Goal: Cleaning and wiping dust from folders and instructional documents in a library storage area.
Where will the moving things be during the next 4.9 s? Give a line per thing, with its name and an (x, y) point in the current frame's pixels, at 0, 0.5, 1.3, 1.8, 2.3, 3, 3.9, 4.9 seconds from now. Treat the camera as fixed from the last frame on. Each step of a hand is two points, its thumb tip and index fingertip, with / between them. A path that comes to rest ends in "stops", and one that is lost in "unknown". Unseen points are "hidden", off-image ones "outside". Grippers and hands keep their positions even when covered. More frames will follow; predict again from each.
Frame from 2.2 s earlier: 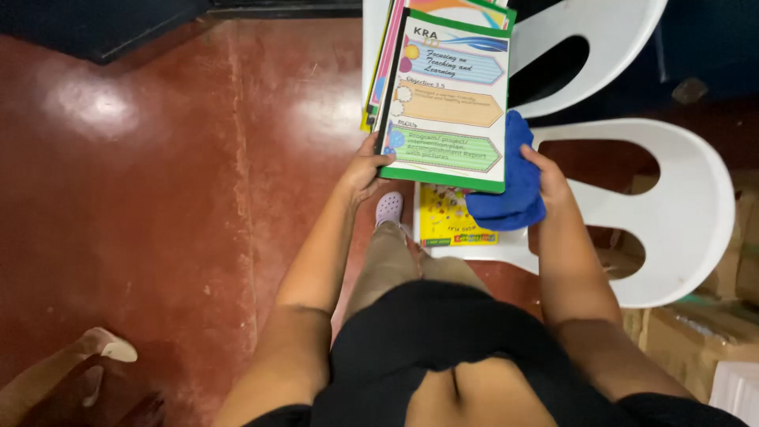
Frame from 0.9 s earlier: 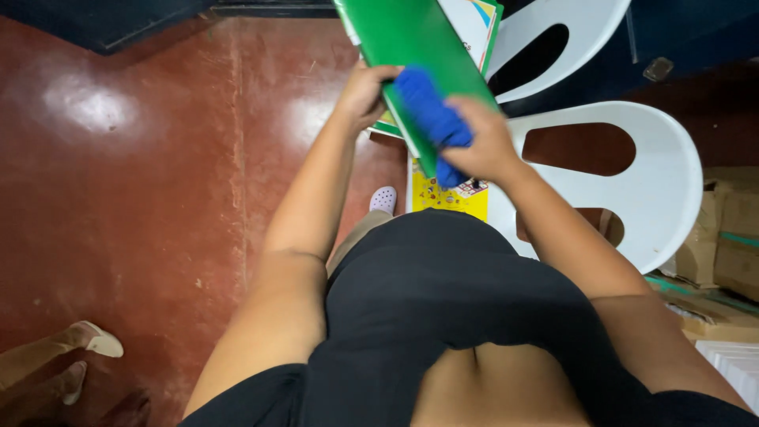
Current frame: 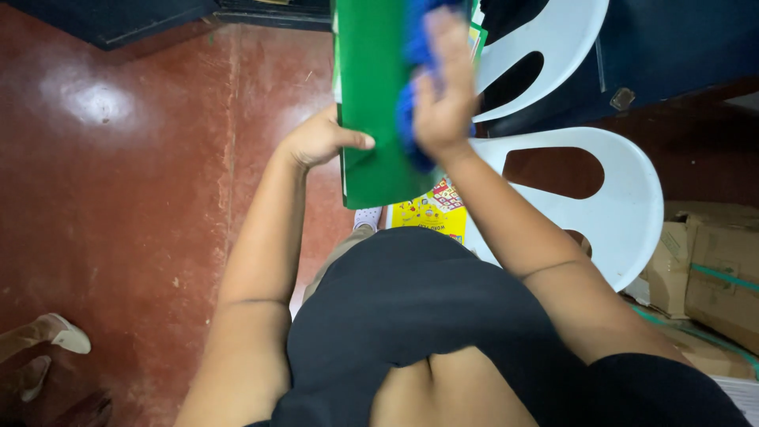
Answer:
blue cleaning cloth: (417, 77) (471, 86) (418, 84) (438, 81) (454, 78) (415, 140) (463, 146) (394, 149)
green folder with KRA cover sheet: (391, 89) (395, 95) (387, 101) (400, 98) (397, 106) (401, 64) (396, 96) (393, 100)
left hand: (371, 145)/(380, 118) (365, 138)/(371, 103) (386, 128)/(387, 98) (376, 153)/(387, 139) (366, 151)/(383, 129) (418, 107)/(407, 70) (304, 111)/(289, 87) (342, 159)/(326, 162)
right hand: (426, 68)/(433, 20) (493, 24)/(496, 6) (415, 93)/(415, 53) unknown

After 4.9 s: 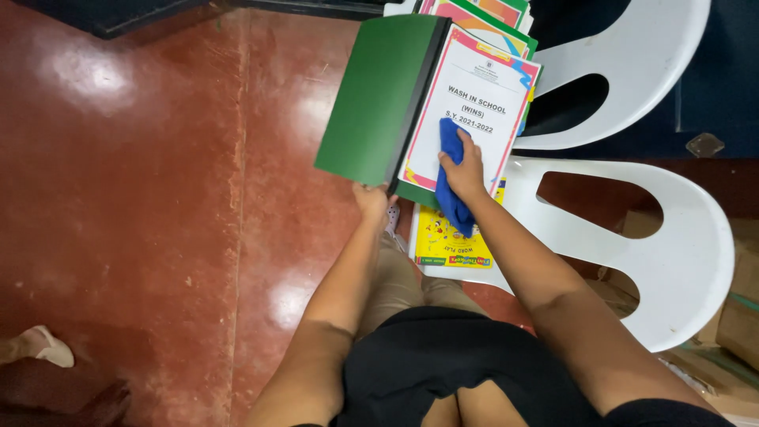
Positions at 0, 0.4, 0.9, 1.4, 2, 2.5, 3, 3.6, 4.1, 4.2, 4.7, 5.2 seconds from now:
blue cleaning cloth: (452, 176) (426, 154) (465, 67) (428, 152) (459, 98) (466, 78) (465, 122) (471, 157) (483, 180) (483, 178) (488, 206) (482, 200)
green folder with KRA cover sheet: (445, 113) (442, 93) (424, 94) (425, 91) (422, 94) (419, 93) (429, 95) (438, 94) (440, 99) (435, 98) stops
left hand: (387, 181)/(368, 182) (393, 166)/(378, 150) (380, 167)/(363, 156) (370, 164)/(356, 161) (367, 161)/(355, 158) (364, 158)/(351, 167) (369, 163)/(336, 162) (431, 187)/(424, 132) (443, 181)/(420, 132) (444, 179)/(422, 131) (460, 188)/(455, 138) (456, 175)/(452, 137)
right hand: (440, 154)/(459, 129) (404, 168)/(382, 150) (447, 48)/(441, 18) (408, 162)/(387, 151) (410, 76)/(419, 80) (437, 60)/(438, 41) (443, 128)/(437, 110) (467, 166)/(476, 133) (486, 163)/(495, 149) (491, 157)/(496, 142) (492, 188)/(482, 180) (492, 187)/(482, 149)

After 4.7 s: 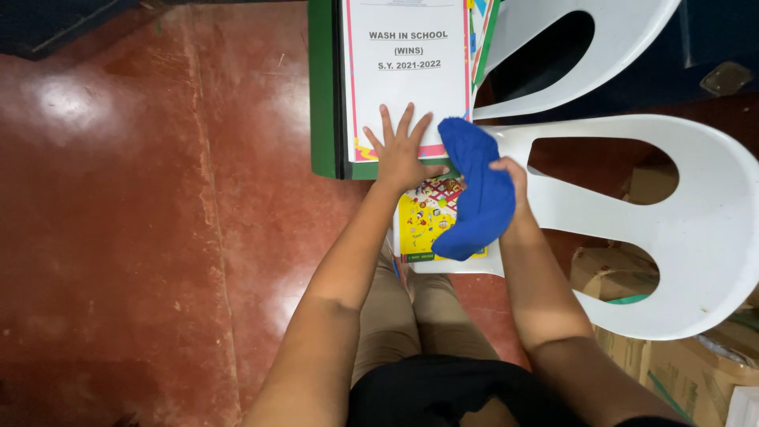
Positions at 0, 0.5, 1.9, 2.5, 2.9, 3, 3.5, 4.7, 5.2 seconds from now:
blue cleaning cloth: (479, 190) (470, 184) (473, 14) (463, 87) (432, 157) (427, 166) (511, 174) (325, 32) outside
green folder with KRA cover sheet: (397, 74) (397, 71) (389, 54) (387, 61) (386, 61) (387, 64) (389, 61) (353, 33) (353, 36)
left hand: (443, 173)/(430, 113) (437, 158)/(426, 113) (329, 93)/(332, 96) (333, 98)/(329, 97) (346, 94)/(340, 89) (351, 96)/(346, 91) (382, 131)/(374, 111) (298, 130)/(284, 117) (302, 134)/(294, 119)
right hand: (481, 168)/(469, 160) (480, 168)/(464, 123) outside (445, 92)/(440, 69) (397, 170)/(381, 147) (401, 188)/(379, 170) (494, 153)/(479, 141) (313, 24)/(300, 2) outside

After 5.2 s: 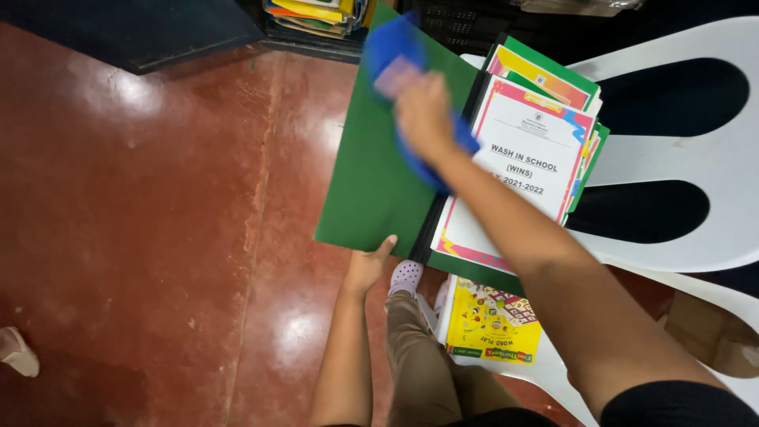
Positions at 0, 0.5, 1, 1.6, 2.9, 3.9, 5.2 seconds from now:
blue cleaning cloth: (413, 97) (433, 198) (621, 244) (529, 264) (621, 341) (608, 37) outside
green folder with KRA cover sheet: (465, 160) (474, 165) (543, 199) (530, 187) (611, 283) outside outside
left hand: (392, 237)/(385, 217) (395, 239)/(389, 222) (460, 282)/(486, 247) (443, 242)/(435, 220) (520, 325)/(503, 293) (475, 84)/(460, 15) outside
right hand: (409, 105)/(399, 100) (424, 193)/(422, 165) (637, 233)/(667, 222) (533, 250)/(550, 244) (625, 335)/(656, 289) (612, 39)/outside outside

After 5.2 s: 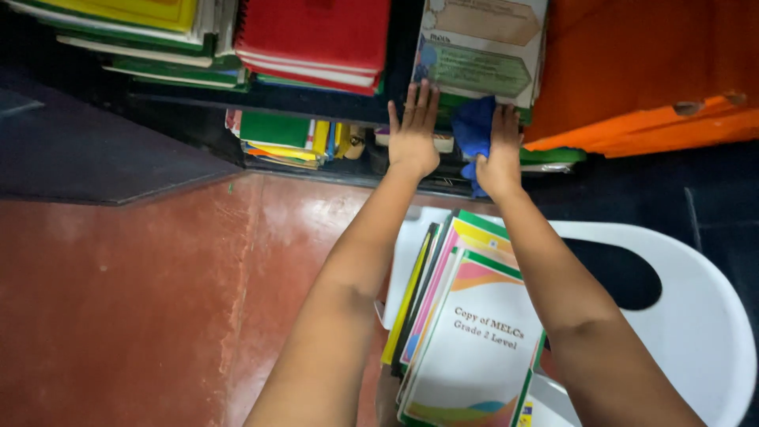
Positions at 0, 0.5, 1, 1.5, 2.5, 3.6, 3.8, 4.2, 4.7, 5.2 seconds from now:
blue cleaning cloth: (476, 136) (521, 265) outside outside (531, 295) (462, 393) (533, 389) outside outside outside
green folder with KRA cover sheet: (480, 36) (474, 130) hidden hidden hidden hidden hidden hidden hidden hidden
green folder with Copy of MELCs cover sheet: (477, 350) (477, 350) (477, 350) (473, 337) (476, 327) (477, 327) (478, 330) (477, 334) (488, 348) (481, 373)
left hand: (425, 143)/(435, 89) (429, 341)/(413, 291) outside/(401, 395) outside/(399, 401) (413, 396)/(398, 380) (412, 394)/(398, 380) (414, 401)/(399, 387) (420, 403)/(409, 390) (435, 421)/(430, 393) outside/(407, 405)
right hand: (480, 156)/(498, 108) (531, 290)/(561, 246) outside outside/(569, 426) (513, 307)/(515, 278) (457, 408)/(454, 407) (517, 399)/(518, 371) outside/(448, 420) outside outside

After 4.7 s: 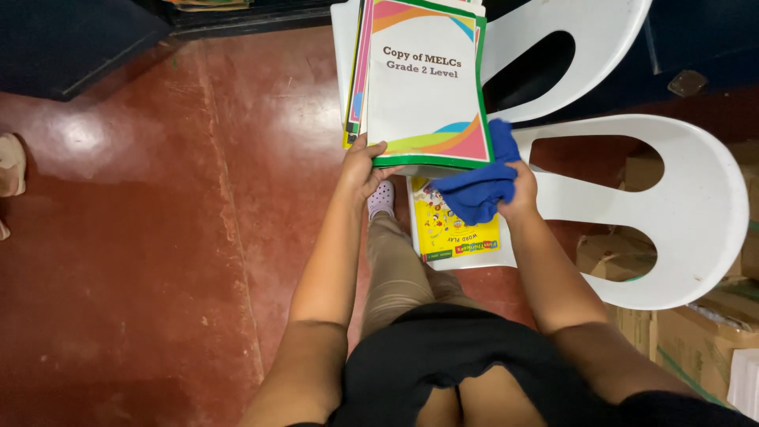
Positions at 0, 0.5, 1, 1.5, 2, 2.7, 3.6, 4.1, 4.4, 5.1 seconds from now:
blue cleaning cloth: (484, 184) (472, 185) (431, 142) (450, 129) (419, 86) (391, 41) (446, 120) (459, 113) (378, 45) (426, 140)
green folder with Copy of MELCs cover sheet: (427, 83) (421, 99) (395, 75) (424, 62) (403, 80) (404, 82) stops
left hand: (385, 144)/(380, 132) (389, 173)/(365, 152) (424, 116)/(408, 103) (402, 110)/(404, 98) (375, 131)/(361, 117) (377, 136)/(366, 126) (380, 138)/(370, 127) (380, 137)/(368, 125) stops
right hand: (503, 161)/(503, 157) (459, 166)/(463, 136) (412, 185)/(422, 134) (450, 152)/(451, 119) (412, 109)/(392, 89) (391, 67)/(382, 54) (425, 140)/(426, 118) (437, 135)/(425, 109) (374, 64)/(350, 45) (419, 162)/(397, 138)

